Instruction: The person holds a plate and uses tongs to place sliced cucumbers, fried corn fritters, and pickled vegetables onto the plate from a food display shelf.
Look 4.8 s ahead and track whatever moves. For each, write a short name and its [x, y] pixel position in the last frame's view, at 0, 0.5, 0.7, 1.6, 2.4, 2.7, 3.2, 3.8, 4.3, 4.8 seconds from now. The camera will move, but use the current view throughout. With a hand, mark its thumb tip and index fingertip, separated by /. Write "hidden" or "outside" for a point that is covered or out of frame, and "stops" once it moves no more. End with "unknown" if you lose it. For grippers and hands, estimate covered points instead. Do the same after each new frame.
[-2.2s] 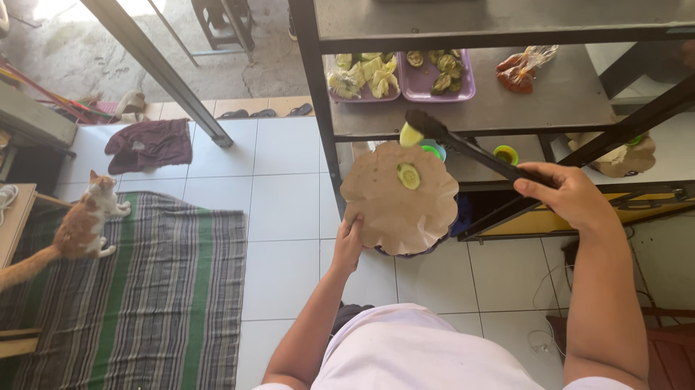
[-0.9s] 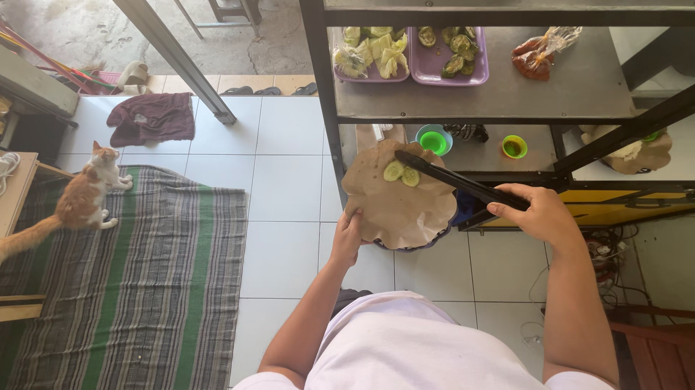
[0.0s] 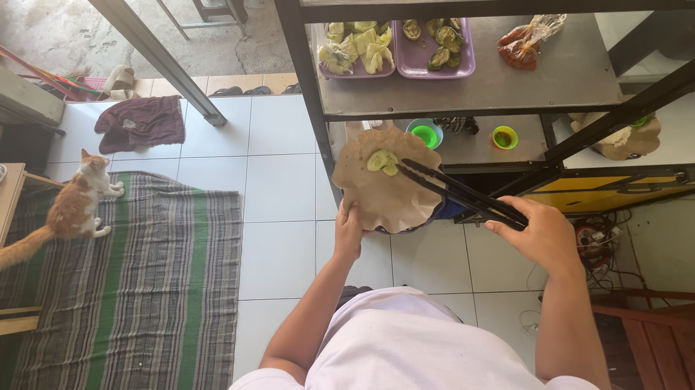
paper-lined scalloped plate: [388, 180] [397, 185] [397, 188] [445, 171] [443, 155] [450, 156] [452, 161] [450, 164] [462, 160] [472, 162]
black tongs: [462, 194] [454, 190] [455, 190] outside outside outside outside outside outside outside
cucumber slice: [377, 161] [383, 162] [383, 164] [432, 143] [431, 125] [439, 123] [440, 129] [436, 133] [446, 132] [452, 134]
cucumber slice: [391, 166] [399, 173] [399, 174] [450, 150] [449, 133] [458, 133] [458, 139] [455, 142] [464, 141] [472, 143]
left hand: [355, 201]/[361, 190] [361, 205]/[366, 194] [360, 207]/[364, 196] [405, 190]/[410, 179] [400, 171]/[407, 161] [403, 169]/[411, 158] [404, 172]/[412, 162] [404, 179]/[411, 168] [415, 178]/[421, 168] [426, 184]/[431, 174]
right hand: [484, 226]/[499, 201] [477, 223]/[491, 198] [481, 223]/[490, 203] outside outside outside outside outside outside outside

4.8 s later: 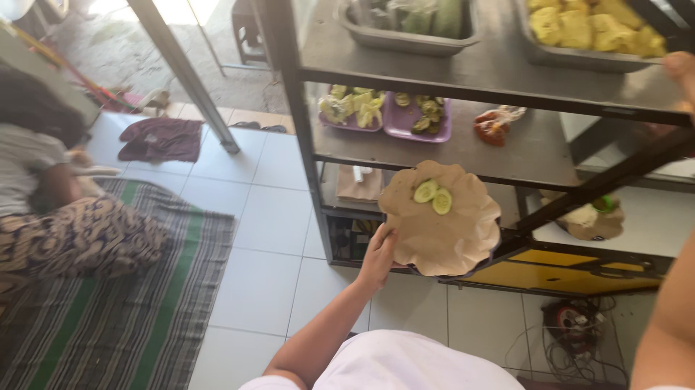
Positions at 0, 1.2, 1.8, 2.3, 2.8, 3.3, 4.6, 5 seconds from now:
paper-lined scalloped plate: [440, 219] [456, 212] [447, 223] [417, 216] [423, 213] [442, 211] stops
black tongs: [665, 22] [578, 245] [471, 241] [458, 236] [617, 162] [692, 8] [685, 11] outside
cucumber slice: [426, 191] [449, 181] [438, 192] [403, 190] [412, 186] [433, 181] stops
cucumber slice: [442, 202] [465, 195] [453, 206] [420, 198] [428, 196] [449, 192] stops
orange-yellow fritter: hidden [500, 183] [417, 203] [381, 203] [393, 199] [412, 193] stops
left hand: [396, 231]/[404, 223] [407, 215]/[417, 209] [393, 221]/[404, 214] [367, 223]/[376, 218] [374, 219]/[384, 214] [390, 212]/[399, 209] [395, 206]/[405, 205] [395, 207]/[405, 205]
right hand: [633, 61]/[662, 47] [612, 307]/[637, 280] [498, 279]/[517, 247] [490, 273]/[504, 239] [632, 225]/[664, 218] [694, 51]/outside outside outside

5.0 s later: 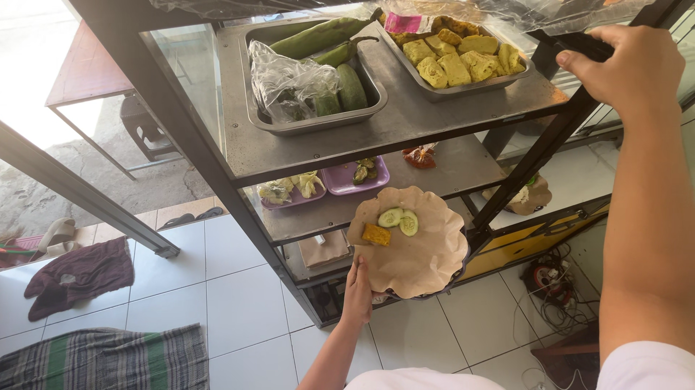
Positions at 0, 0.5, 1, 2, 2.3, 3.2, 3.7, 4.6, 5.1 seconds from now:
paper-lined scalloped plate: [407, 242] [412, 249] [425, 269] [413, 272] [401, 263] [409, 257] [396, 253] [365, 275] [343, 282]
black tongs: [567, 47] [597, 128] [512, 248] [455, 230] [462, 248] [466, 264] [473, 245] [454, 214] [434, 193]
cucumber slice: [390, 218] [396, 225] [411, 240] [400, 247] [387, 239] [393, 234] [380, 232] [343, 257] [317, 269]
cucumber slice: [408, 223] [414, 232] [431, 255] [417, 257] [404, 243] [411, 242] [399, 240] [362, 255] [337, 265]
orange-yellow fritter: [376, 235] [379, 240] [394, 248] [381, 255] [368, 250] [377, 250] [366, 247] [336, 280] [311, 293]
orange-yellow fritter: hidden [500, 74] [423, 233] [382, 274] [373, 270] [374, 268] [365, 264] [340, 300] [319, 312]
left hand: [362, 259]/[369, 251] [362, 262]/[371, 256] [369, 263]/[379, 257] [357, 273]/[369, 269] [349, 272]/[361, 265] [357, 270]/[371, 266] [351, 270]/[360, 264] [328, 314]/[338, 304] [308, 330]/[319, 317]
right hand: [565, 61]/[600, 36] [626, 191]/[635, 176] [563, 274]/[557, 250] [495, 242]/[488, 225] [502, 257]/[496, 238] [504, 275]/[499, 255] [517, 266]/[511, 242] [488, 243]/[483, 231] [458, 224]/[465, 212]

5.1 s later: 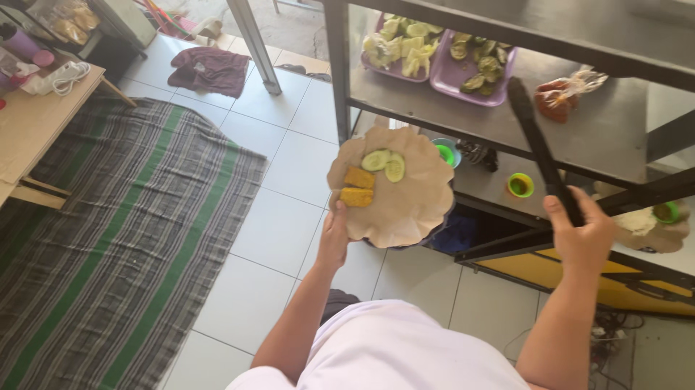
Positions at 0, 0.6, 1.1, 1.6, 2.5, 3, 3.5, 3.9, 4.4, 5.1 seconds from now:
black tongs: [543, 152] [512, 158] [503, 137] [506, 140] [485, 129] [487, 130] [486, 120] [487, 121] [491, 120] [511, 125]
cucumber slice: [376, 160] [387, 163] [393, 159] [390, 159] [384, 160] [385, 162] [386, 162] [387, 161] [388, 160] [394, 157]
orange-yellow fritter: [359, 178] [368, 174] [372, 169] [369, 168] [363, 169] [365, 172] [365, 170] [365, 170] [367, 169] [374, 166]
orange-yellow fritter: [356, 197] [359, 191] [363, 185] [361, 185] [355, 184] [355, 187] [356, 185] [356, 185] [357, 184] [364, 182]
left hand: [339, 203]/[354, 202] [340, 189]/[356, 191] [344, 182]/[358, 184] [342, 182]/[357, 184] [336, 181]/[353, 184] [335, 183]/[352, 190] [337, 183]/[354, 187] [338, 181]/[355, 184] [340, 180]/[356, 185] [345, 177]/[361, 180]
right hand: [545, 197]/[563, 192] [511, 193]/[533, 193] [504, 174]/[528, 172] [507, 176]/[535, 175] [487, 164]/[521, 155] [489, 166]/[519, 159] [493, 159]/[524, 145] [495, 159]/[530, 138] [499, 162]/[535, 142] [519, 168]/[557, 151]

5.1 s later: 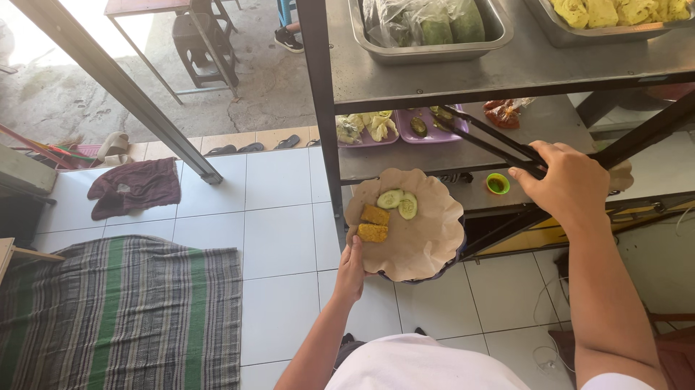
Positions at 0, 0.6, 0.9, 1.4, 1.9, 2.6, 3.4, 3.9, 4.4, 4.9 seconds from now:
paper-lined scalloped plate: [404, 224] [405, 228] [407, 231] [407, 234] [411, 266] [376, 260] [373, 265] [342, 263] [333, 254] [345, 265]
black tongs: [489, 139] [493, 136] [490, 140] [489, 140] [488, 162] [457, 168] [478, 294] [432, 304] [424, 306] [397, 300]
cucumber slice: [390, 199] [390, 204] [392, 205] [391, 209] [404, 231] [368, 226] [367, 233] [338, 230] [326, 222] [328, 238]
cucumber slice: [407, 206] [408, 210] [410, 212] [409, 215] [417, 246] [381, 241] [378, 248] [351, 245] [340, 235] [345, 245]
orange-yellow fritter: [375, 214] [375, 219] [377, 221] [377, 225] [383, 240] [350, 237] [348, 241] [321, 241] [307, 235] [316, 258]
orange-yellow fritter: [372, 233] [373, 236] [374, 239] [376, 243] [376, 256] [343, 253] [341, 256] [312, 256] [302, 254] [317, 277]
green pickled vegetable piece: hidden hidden hidden hidden hidden [436, 112] [438, 226] [378, 242] [366, 242] [357, 244]
left hand: [356, 237]/[367, 232] [357, 241]/[369, 237] [358, 244]/[368, 237] [361, 249]/[372, 243] [356, 252]/[368, 244] [324, 250]/[343, 245] [321, 254]/[339, 245] [292, 258]/[310, 251] [280, 256]/[300, 249] [299, 288]/[315, 273]
right hand: [514, 171]/[536, 146] [514, 167]/[538, 145] [512, 170]/[536, 149] [511, 168]/[533, 147] [497, 196]/[525, 189] [469, 206]/[480, 207] [504, 355]/[514, 347] [451, 351]/[462, 340] [442, 358]/[457, 338] [404, 353]/[430, 336]

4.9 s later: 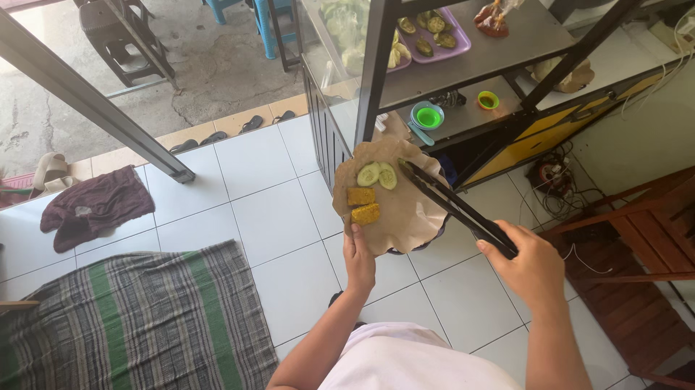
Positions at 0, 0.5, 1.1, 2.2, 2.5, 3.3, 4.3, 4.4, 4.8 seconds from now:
black tongs: [456, 206] [460, 201] [493, 94] [476, 50] [480, 52] [450, 98] [492, 68] [497, 59] [493, 56]
orange-yellow fritter: [366, 213] [369, 212] [361, 205] [350, 210] [351, 208] [354, 204] [363, 200] stops
left hand: [355, 226]/[360, 212] [358, 224]/[365, 211] [346, 213]/[351, 198] [336, 219]/[344, 206] [337, 217]/[345, 205] [340, 211]/[344, 200] [348, 206]/[354, 195] stops
right hand: [479, 244]/[493, 226] [482, 240]/[498, 219] [507, 130]/[525, 118] [491, 74]/[504, 72] [494, 76]/[508, 75] [455, 140]/[456, 141] [512, 107]/[528, 101] [517, 94]/[535, 86] [512, 80]/[533, 53]

